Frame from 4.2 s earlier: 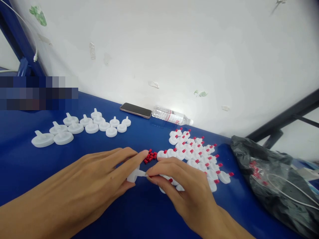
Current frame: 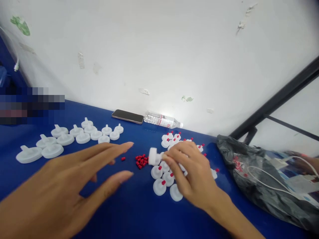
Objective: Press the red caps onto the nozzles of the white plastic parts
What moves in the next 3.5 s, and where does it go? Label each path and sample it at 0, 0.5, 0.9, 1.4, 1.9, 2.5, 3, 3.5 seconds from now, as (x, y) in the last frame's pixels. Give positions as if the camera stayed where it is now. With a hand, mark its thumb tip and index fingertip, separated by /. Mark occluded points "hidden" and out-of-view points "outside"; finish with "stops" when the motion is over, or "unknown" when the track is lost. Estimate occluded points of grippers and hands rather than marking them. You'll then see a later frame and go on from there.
white plastic nozzle part: (154, 157) (157, 150) hidden hidden hidden hidden hidden hidden
white plastic nozzle part: (52, 151) (52, 151) (52, 151) (77, 167) (102, 176) (116, 167) (116, 170) (119, 169)
small red cap: hidden hidden hidden hidden hidden (131, 161) (127, 169) hidden
right hand: (168, 154)/(163, 164) (154, 140)/(169, 152) (144, 156)/(145, 159) (140, 163)/(144, 170) (143, 160)/(146, 168) (126, 165)/(127, 162) (111, 172)/(127, 172) (123, 163)/(146, 183)

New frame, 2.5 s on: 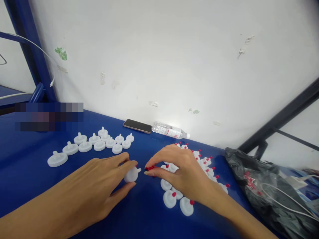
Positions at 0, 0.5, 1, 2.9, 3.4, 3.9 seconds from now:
white plastic nozzle part: (132, 175) (134, 177) (140, 176) hidden hidden hidden
white plastic nozzle part: (57, 159) (57, 159) (57, 159) hidden (105, 178) (118, 172)
small red cap: (148, 169) (147, 176) hidden hidden hidden hidden
left hand: (130, 177)/(133, 168) (138, 178)/(139, 172) (144, 186)/(149, 162) unknown
right hand: (143, 172)/(145, 170) (136, 178)/(147, 180) (153, 170)/(165, 190) (156, 173)/(157, 174) (153, 169)/(155, 174) (145, 175)/(143, 170)

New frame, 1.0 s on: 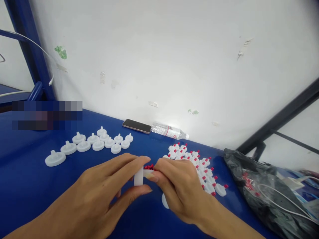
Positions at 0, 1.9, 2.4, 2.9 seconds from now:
white plastic nozzle part: (55, 159) hidden (103, 178) (116, 172)
right hand: (152, 170)/(164, 190) (154, 173)/(156, 174) (152, 170)/(153, 175) (144, 176)/(141, 170)

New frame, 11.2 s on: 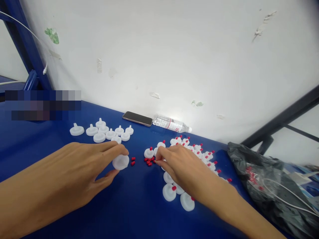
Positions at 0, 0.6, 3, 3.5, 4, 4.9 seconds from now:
white plastic nozzle part: (121, 161) (133, 174) hidden (140, 167) (158, 188) (158, 188)
white plastic nozzle part: (116, 139) (116, 139) (116, 139) (116, 139) (116, 139) (114, 148)
small red cap: hidden (142, 174) (156, 169) (149, 162) (152, 180) (152, 180)
left hand: (113, 161)/(122, 159) (126, 171)/(133, 176) (139, 186)/(142, 159) unknown
right hand: (163, 161)/(161, 168) (141, 176)/(142, 177) (156, 161)/(154, 186) (144, 164)/(151, 171) (152, 158)/(163, 168) (160, 159)/(161, 165)

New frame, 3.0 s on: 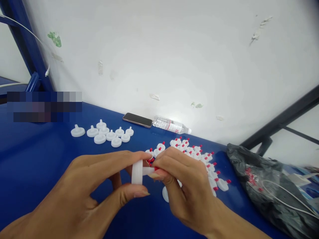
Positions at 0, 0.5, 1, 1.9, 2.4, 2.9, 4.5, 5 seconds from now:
white plastic nozzle part: (138, 173) (141, 168) (158, 188) stops
white plastic nozzle part: (116, 142) (116, 142) (116, 142) (114, 150) (113, 154) (124, 156) (136, 174) (136, 164)
small red cap: (157, 169) (149, 163) (152, 180) stops
small red cap: hidden hidden hidden hidden (147, 180) (150, 159) (152, 170) (146, 170)
right hand: (156, 162)/(154, 186) (145, 164)/(152, 171) (152, 158)/(163, 169) (161, 160)/(161, 166) (148, 181)/(150, 185) (147, 160)/(141, 160) (150, 167)/(149, 180) (139, 168)/(151, 181)

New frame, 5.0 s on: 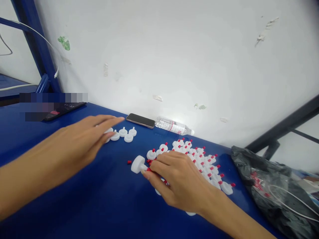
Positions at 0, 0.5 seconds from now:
white plastic nozzle part: (138, 164) (144, 188)
small red cap: (149, 170) (147, 183)
left hand: (114, 133)/(122, 121) (93, 145)/(111, 132)
right hand: (141, 167)/(153, 182) (159, 157)/(160, 164)

